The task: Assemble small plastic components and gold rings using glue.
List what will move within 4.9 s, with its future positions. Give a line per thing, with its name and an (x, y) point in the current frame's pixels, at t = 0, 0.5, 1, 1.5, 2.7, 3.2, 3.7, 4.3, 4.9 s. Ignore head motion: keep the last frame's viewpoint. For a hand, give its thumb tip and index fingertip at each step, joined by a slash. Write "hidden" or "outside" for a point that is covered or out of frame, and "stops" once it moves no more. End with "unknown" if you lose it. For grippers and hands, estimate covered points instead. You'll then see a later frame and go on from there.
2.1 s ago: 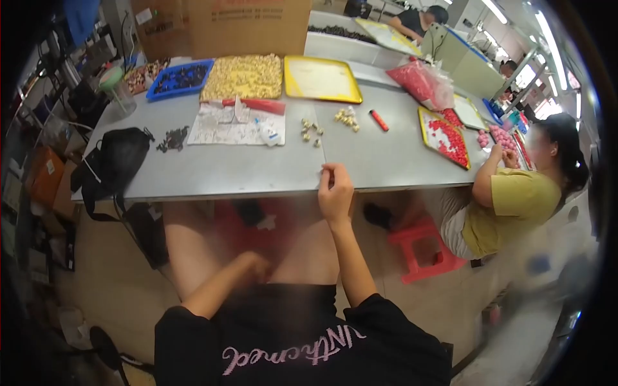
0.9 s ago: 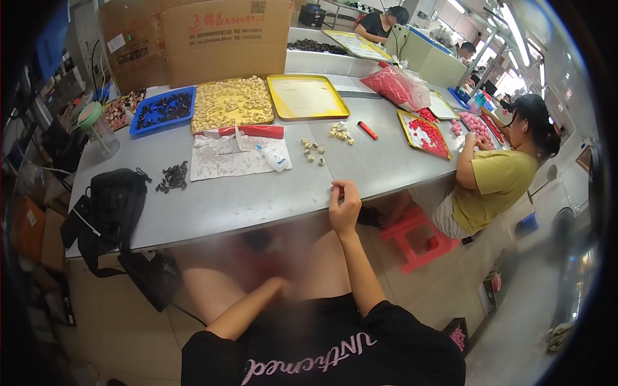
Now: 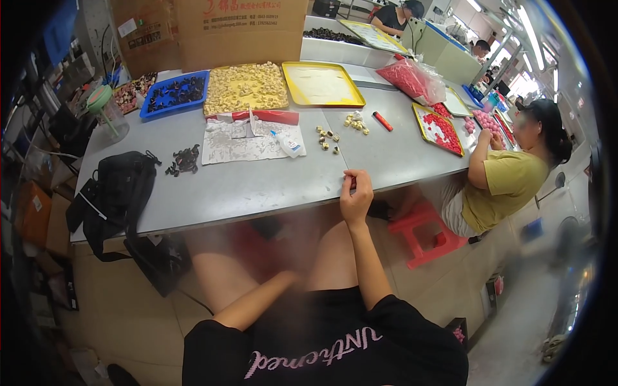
left hand: (297, 301)/(301, 291) (297, 304)/(302, 295) (296, 309)/(300, 300) (298, 312)/(302, 303) (302, 309)/(306, 300) (303, 300)/(308, 292) (292, 236)/(277, 221) (261, 228)/(255, 222) (289, 250)/(290, 245)
right hand: (350, 177)/(348, 174) (350, 177)/(348, 174) (351, 176)/(348, 174) (351, 176)/(349, 173) (351, 176)/(349, 173) (353, 176)/(350, 173) (353, 174)/(350, 172) (353, 175)/(350, 172) (438, 330)/(450, 333)

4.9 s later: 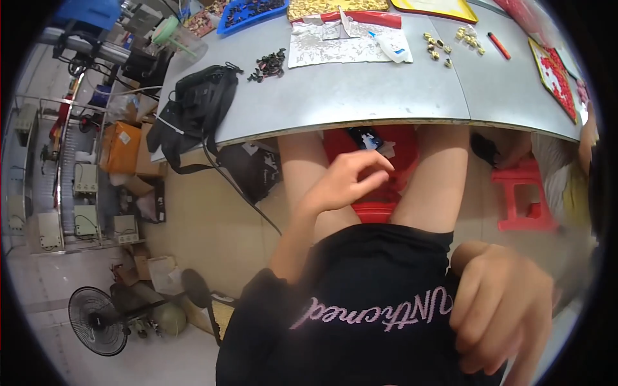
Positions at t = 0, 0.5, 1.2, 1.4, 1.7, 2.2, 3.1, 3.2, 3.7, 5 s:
small glue bottle with blue nozzle: (392, 47) (392, 47) (406, 50) (407, 27) outside (427, 11) (410, 2) stops
black C-shaped plastic piece: hidden hidden (284, 53) (301, 45) (327, 35) (373, 22) (384, 40) (384, 41) stops
left hand: (386, 172)/(388, 166) (258, 86)/(254, 74) (283, 60)/(279, 50) (322, 24)/(320, 18) (367, 13)/(366, 8) (374, 28)/(374, 20) (387, 50)/(387, 33) (387, 51)/(387, 34) (387, 55)/(387, 34) (387, 57)/(388, 37)
right hand: (501, 363)/(506, 378) (444, 108)/(426, 93) (407, 56)/(409, 41) (407, 33)/(405, 17) outside outside/(418, 3) outside stops

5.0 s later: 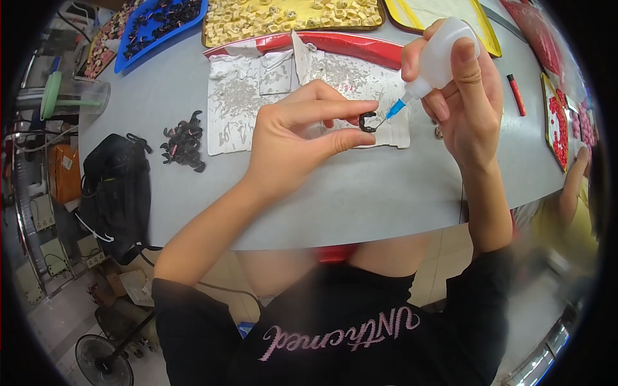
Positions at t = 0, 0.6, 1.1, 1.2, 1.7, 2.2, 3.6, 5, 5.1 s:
small glue bottle with blue nozzle: (441, 55) (439, 57) (441, 56) (443, 55) (442, 53) (444, 54) (441, 60) (372, 133) (372, 133)
black C-shaped plastic piece: (366, 122) (369, 124) (367, 124) (369, 124) (367, 125) (368, 126) (367, 126) (273, 55) (276, 57)
left hand: (363, 146)/(370, 106) (367, 147)/(374, 111) (367, 147)/(374, 110) (368, 147)/(375, 111) (368, 148)/(377, 112) (368, 149)/(375, 112) (358, 149)/(368, 108) (275, 63)/(267, 37) (281, 68)/(272, 41)
right hand: (476, 38)/(423, 40) (470, 39)/(416, 37) (474, 40)/(422, 38) (478, 41)/(424, 38) (480, 43)/(427, 39) (480, 45)/(429, 40) (474, 50)/(420, 44) (471, 77)/(482, 63) (469, 78)/(482, 67)

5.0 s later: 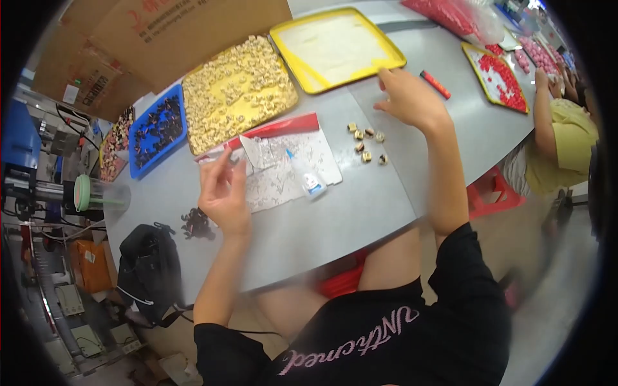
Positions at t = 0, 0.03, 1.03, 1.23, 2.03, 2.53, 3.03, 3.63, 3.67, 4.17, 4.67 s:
black C-shaped plastic piece: (235, 156) (237, 157) (284, 165) (282, 165) (283, 170) (285, 174) (291, 179) (300, 198) (300, 198) (306, 205) (303, 207)
small cream plastic component: hidden hidden (328, 112) (313, 127) (289, 165) (290, 171) (295, 176) (305, 197) (304, 197) (310, 203) (308, 206)
left hand: (238, 161)/(228, 146) (242, 163)/(232, 147) (288, 175)/(279, 156) (289, 176)/(280, 156) (291, 183)/(276, 161) (292, 187)/(280, 161) (296, 190)/(284, 168) (300, 201)/(286, 193) (300, 202)/(286, 194) (307, 207)/(292, 200) (310, 212)/(296, 202)
right hand: (382, 102)/(386, 85) (382, 103)/(389, 88) (330, 119)/(328, 111) (315, 136)/(308, 130) (291, 165)/(286, 158) (293, 170)/(290, 158) (297, 175)/(296, 153) (306, 198)/(298, 164) (306, 198)/(298, 164) (311, 205)/(305, 167) (306, 211)/(305, 164)

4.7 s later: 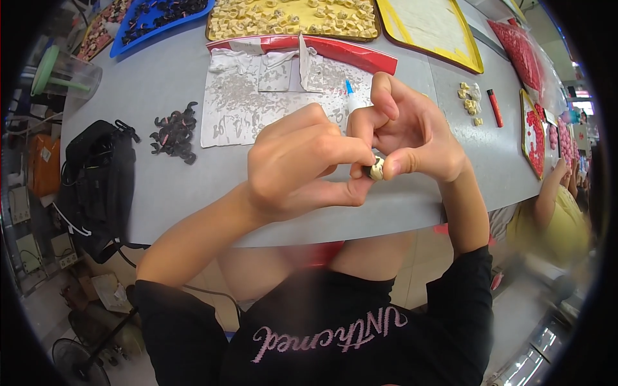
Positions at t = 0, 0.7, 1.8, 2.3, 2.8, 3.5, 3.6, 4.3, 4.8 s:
black C-shaped plastic piece: (370, 168) (340, 123) (347, 107) hidden hidden (371, 131) (367, 132) (425, 159) (387, 156)
small cream plastic component: (378, 169) (348, 122) (352, 108) (364, 105) (388, 106) (377, 130) (374, 131) (429, 155) (394, 156)
left hand: (363, 176)/(370, 158) (342, 132)/(339, 112) (342, 117)/(340, 99) (359, 120)/(353, 103) (378, 119)/(372, 102) (364, 134)/(368, 121) (362, 138)/(366, 125) (372, 151)/(385, 142) (372, 163)/(388, 147)
right hand: (386, 179)/(391, 110) (356, 129)/(351, 104) unknown

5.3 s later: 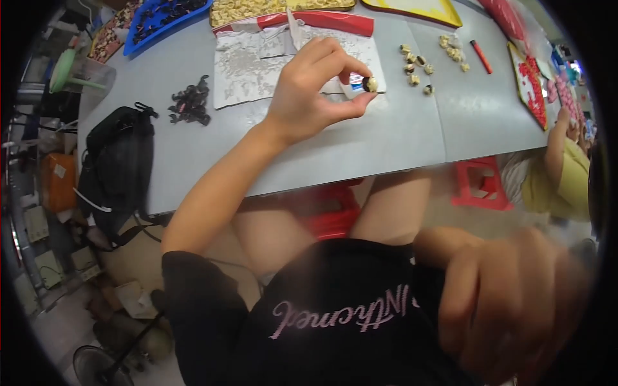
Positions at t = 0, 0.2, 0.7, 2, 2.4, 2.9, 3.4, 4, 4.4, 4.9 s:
black C-shaped plastic piece: (366, 85) (379, 84) (368, 93) hidden hidden hidden hidden hidden hidden hidden
small cream plastic component: (372, 85) (386, 85) (374, 93) (348, 93) (351, 96) (438, 76) hidden hidden hidden hidden
left hand: (367, 94)/(367, 78) (375, 95)/(374, 81) (364, 101)/(369, 86) (358, 96)/(363, 88) (357, 102)/(363, 90) (321, 43)/(327, 32) (191, 77)/(189, 64) (217, 77)/(219, 68) (204, 61)/(202, 54) (195, 57)/(190, 50)
right hand: (556, 332)/(538, 343) (546, 348)/(528, 366) unknown

